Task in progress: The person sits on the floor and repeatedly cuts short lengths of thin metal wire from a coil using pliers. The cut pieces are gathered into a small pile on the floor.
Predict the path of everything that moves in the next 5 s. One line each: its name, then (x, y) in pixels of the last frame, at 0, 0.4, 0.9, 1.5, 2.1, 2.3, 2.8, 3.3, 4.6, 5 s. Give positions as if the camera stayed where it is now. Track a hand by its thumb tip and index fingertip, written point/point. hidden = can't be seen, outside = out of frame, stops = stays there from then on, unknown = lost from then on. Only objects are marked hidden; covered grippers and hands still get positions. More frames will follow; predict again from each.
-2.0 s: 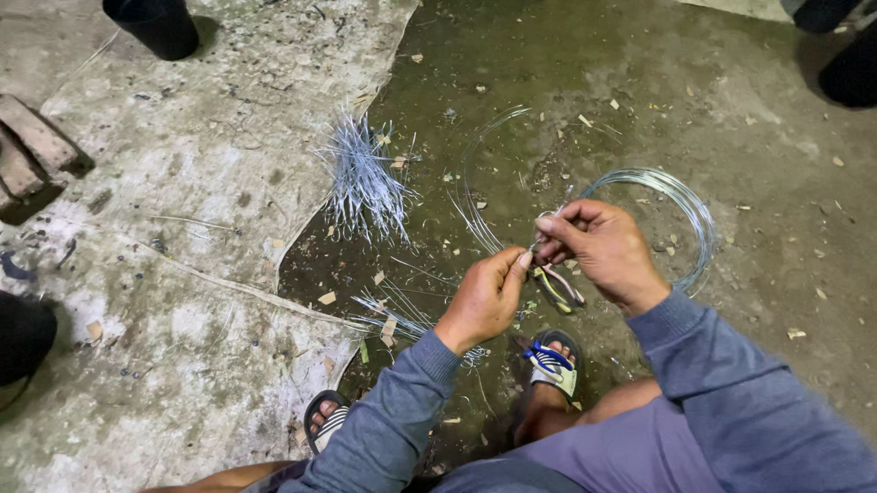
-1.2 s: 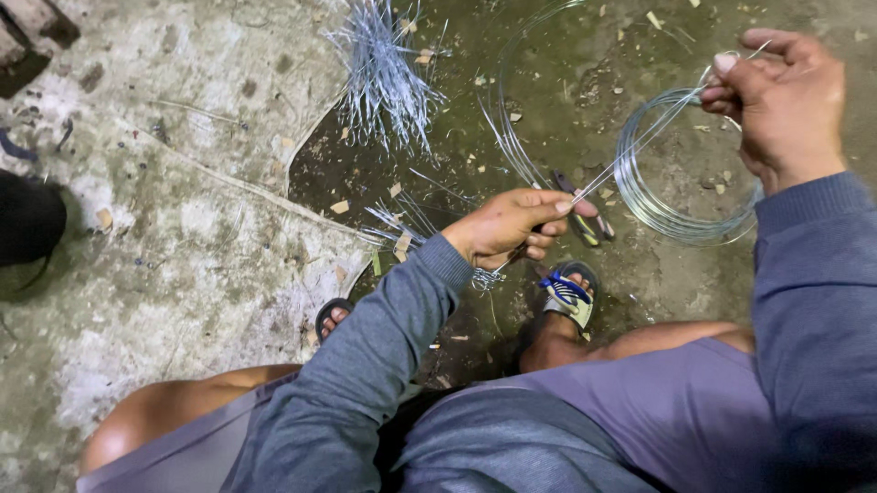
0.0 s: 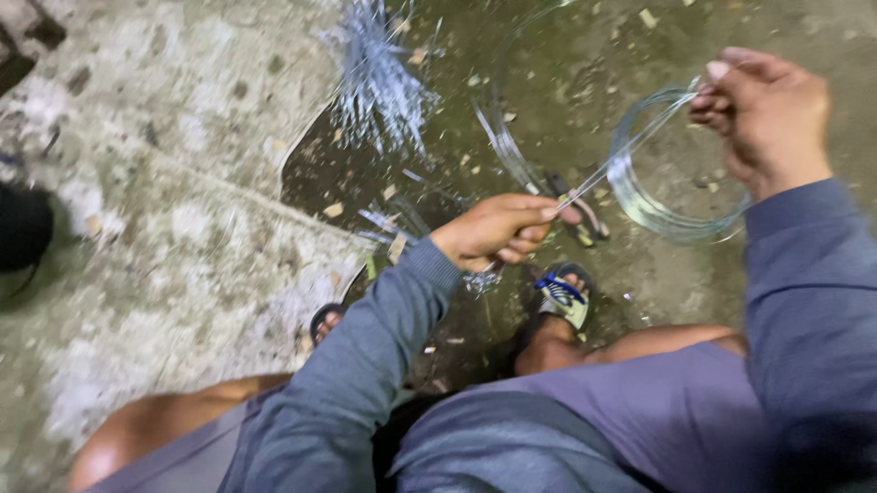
doubled wire with looped end: (617, 159) (625, 159) (591, 165) (593, 179) (616, 187) (616, 189) (620, 188) (621, 190) (600, 194) (610, 220)
left hand: (551, 211)/(575, 221) (546, 206)/(562, 223) (560, 194)/(554, 140) (582, 199)/(583, 193) (604, 203)/(607, 184) (607, 201)/(610, 186) (609, 198)/(607, 190) (607, 203)/(610, 192) (591, 196)/(588, 193) (598, 229)/(601, 219)
right hand: (720, 68)/(724, 55) (740, 87)/(721, 80) (640, 135)/(629, 136) (606, 183)/(599, 182) (648, 180)/(619, 192) (642, 184)/(614, 199) (665, 182)/(640, 189) (647, 200)/(643, 192) (598, 229)/(586, 224) (628, 207)/(618, 202)

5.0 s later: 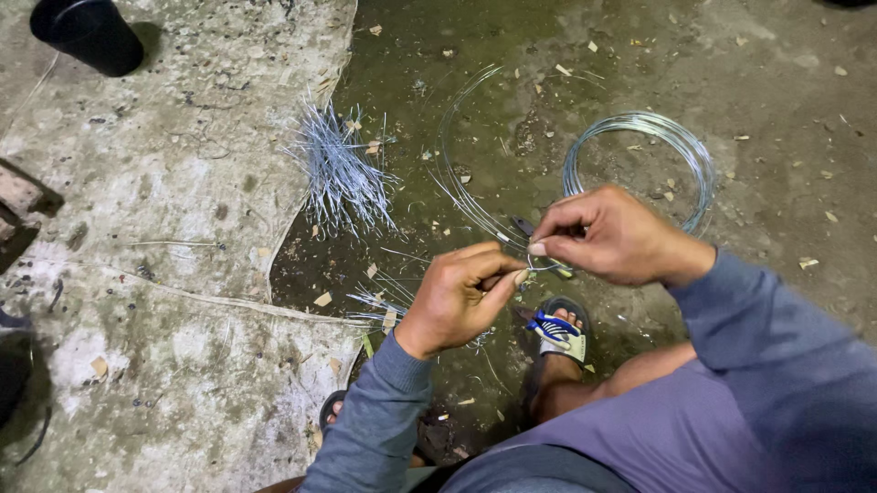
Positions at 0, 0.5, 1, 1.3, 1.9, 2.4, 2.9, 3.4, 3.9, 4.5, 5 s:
doubled wire with looped end: (530, 266) (510, 244) (527, 270) (522, 263) (525, 257) (525, 267) (511, 245) (526, 269) (534, 277) (527, 265) (530, 273)
left hand: (519, 277)/(519, 267) (498, 252)/(497, 246) (515, 279)/(518, 271) (509, 267)/(514, 263) (510, 273)/(510, 266) (511, 277)/(511, 267) (494, 255)/(499, 244) (520, 276)/(515, 271) (522, 286)/(521, 277) (516, 278)/(515, 269) (520, 284)/(519, 276)
right hand: (544, 250)/(536, 247) (536, 263)/(523, 265) (542, 256)/(538, 263) (536, 269)/(527, 271) (544, 274)/(548, 262) (536, 272)/(531, 278) (530, 283)/(542, 255) (539, 276)/(546, 263) (542, 267)/(539, 278) (537, 277)/(540, 261) (548, 286)/(545, 271)

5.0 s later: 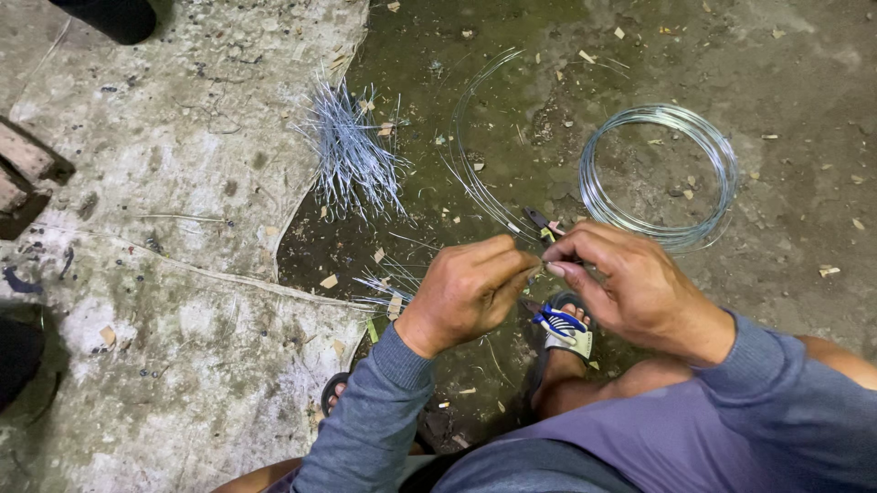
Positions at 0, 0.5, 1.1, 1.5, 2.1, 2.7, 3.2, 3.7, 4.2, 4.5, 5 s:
doubled wire with looped end: (540, 262) (544, 262) (545, 262) (550, 282) (547, 265) (531, 279) (521, 230) (460, 199) (483, 144) (533, 158) (512, 139)
left hand: (530, 273)/(529, 264) (530, 271)/(531, 264) (536, 271)/(534, 270) (541, 291)/(537, 283) (535, 278)/(532, 269) (520, 284)/(511, 293) (485, 230)/(471, 209) (521, 253)/(525, 240) (521, 264)/(528, 236) (523, 249)/(524, 238) (492, 229)/(502, 219)
right hand: (559, 275)/(556, 260) (570, 283)/(566, 244) (558, 273)/(562, 260) (557, 279)/(553, 294) (552, 267)/(553, 279) (553, 286)/(564, 280) (582, 228)/(568, 234) (544, 263)/(544, 262) (546, 258)/(547, 268) (537, 261)/(538, 258) (550, 336)/(550, 306)

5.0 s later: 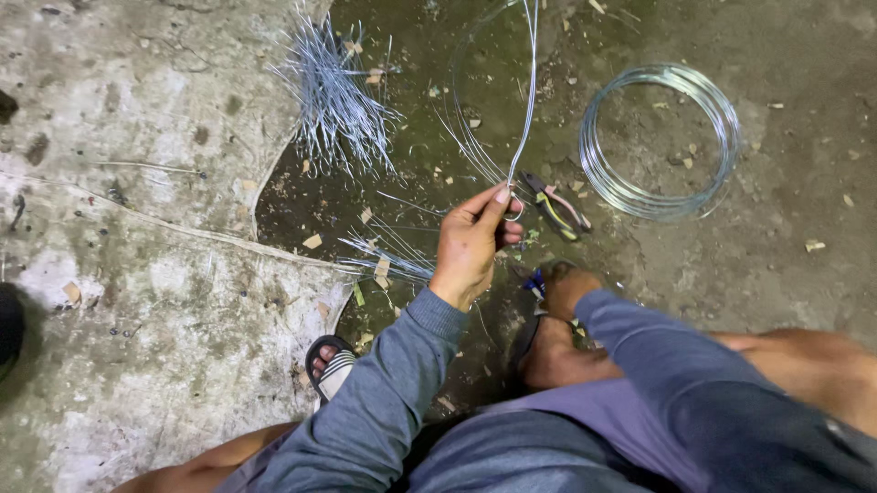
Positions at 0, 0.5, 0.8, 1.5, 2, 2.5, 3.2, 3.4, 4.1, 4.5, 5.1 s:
doubled wire with looped end: (532, 96) (518, 66) (550, 50) (545, 61) (509, 52) (570, 53) (613, 68) (663, 121) (612, 102) (599, 100) (621, 85)
blue and white handled pliers: (534, 282) (535, 262) (630, 105) (641, 116) (595, 203) (589, 211) (592, 228) (606, 244) (596, 226) (594, 237) (591, 210)
left hand: (502, 196)/(513, 185) (501, 190)/(501, 174) (506, 184)/(511, 170) (532, 213)/(546, 192) (512, 201)/(520, 180) (522, 213)/(525, 189) (510, 210)/(534, 233) (524, 237)/(541, 258) (522, 229)/(517, 197) (521, 243)/(526, 224) (531, 220)/(555, 216)
right hand: (545, 306)/(547, 275) (547, 273)/(557, 260) (576, 152)/(592, 136) (632, 157)/(664, 128) (581, 224)/(586, 205) (603, 241)/(614, 225) (618, 254)/(624, 242) (614, 257)/(630, 251) (613, 255)/(616, 237) (622, 265)/(623, 248) (620, 241)/(624, 205)

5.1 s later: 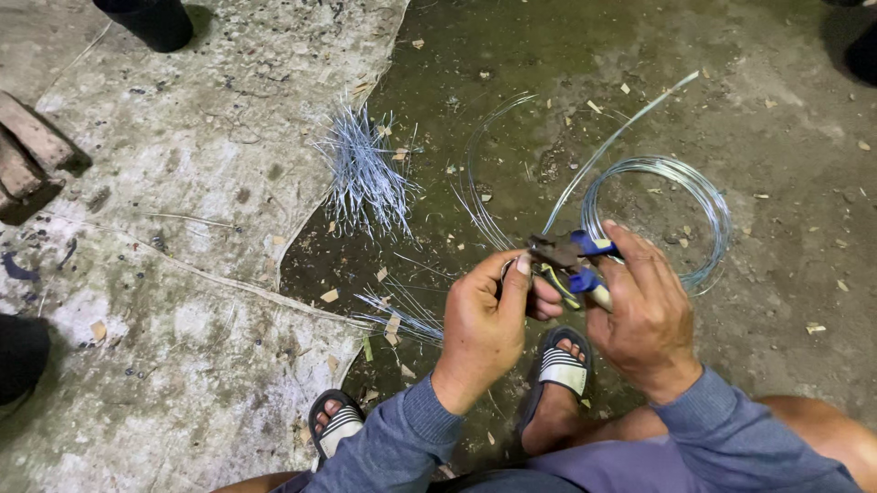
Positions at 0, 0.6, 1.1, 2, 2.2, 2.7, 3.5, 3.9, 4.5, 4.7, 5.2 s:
doubled wire with looped end: (592, 162) (576, 168) (579, 182) (602, 164) (609, 201) (600, 174) (611, 165) (619, 162) (633, 161) stops
blue and white handled pliers: (578, 262) (575, 269) (575, 274) (573, 284) (573, 286) (571, 282) (574, 299) (572, 297) (573, 301) (574, 301) (569, 293)
left hand: (526, 261)/(546, 261) (536, 271)/(552, 279) (535, 274)/(552, 275) (522, 262)/(525, 249) (525, 264)/(525, 252) (523, 273)/(522, 256) (530, 271)/(527, 265) (525, 269)/(531, 273) (523, 267)/(537, 278) (520, 269)/(538, 276) (515, 265)/(533, 270)
right hand: (603, 287)/(603, 256) (607, 289)/(607, 270) (603, 300)/(600, 279) (574, 317)/(561, 308) (572, 317)/(566, 314) (573, 313)/(574, 290) (571, 334)/(571, 321) (571, 332)/(569, 311) (568, 337)/(565, 319) (568, 334)/(565, 313) (569, 321)/(564, 297)

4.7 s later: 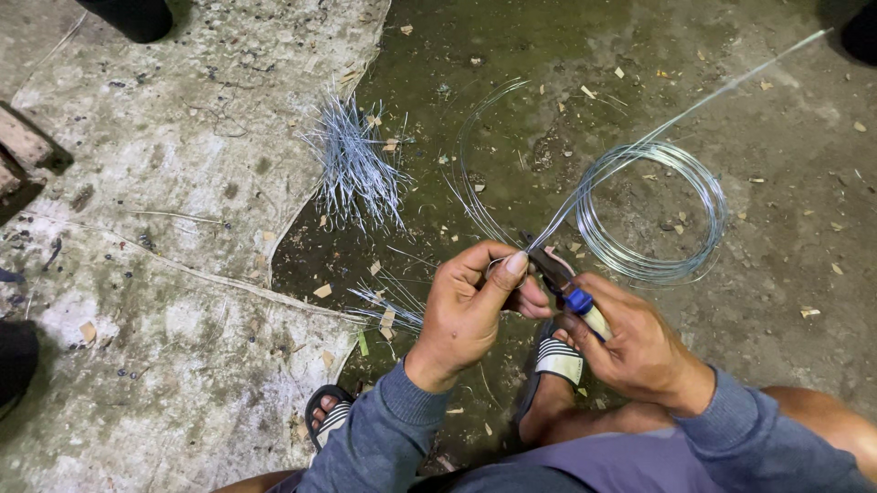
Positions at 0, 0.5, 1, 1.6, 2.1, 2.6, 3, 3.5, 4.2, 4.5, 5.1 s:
doubled wire with looped end: (634, 148) (633, 146) (609, 138) (568, 173) (545, 214) (470, 246) (394, 168) hidden hidden hidden hidden
blue and white handled pliers: (570, 292) (565, 283) (546, 292) (535, 358) stops
long curved wire strand: hidden hidden hidden hidden hidden hidden hidden hidden (489, 218) (497, 219) (586, 150)
short thin wire piece: hidden hidden hidden hidden hidden hidden hidden hidden (432, 293) (428, 284) (493, 185)
left hand: (515, 261)/(533, 267) (509, 257)/(528, 261) (508, 242)/(528, 233) (501, 250)/(506, 250) (497, 286)/(497, 287) (476, 372)/(466, 363) (437, 340)/(431, 344) (454, 320)/(454, 305) (492, 308)/(492, 301) (493, 302)/(496, 301) (492, 199)/(490, 187)
right hand: (564, 325)/(560, 304) (564, 311)/(560, 288) (539, 304)/(547, 304) (513, 300)/(508, 301) (511, 266)/(510, 272) (491, 307)/(489, 309) (412, 226)/(430, 222) (517, 251)/(516, 249) (536, 276)/(532, 272) (557, 269)/(553, 257) (620, 148)/(624, 145)

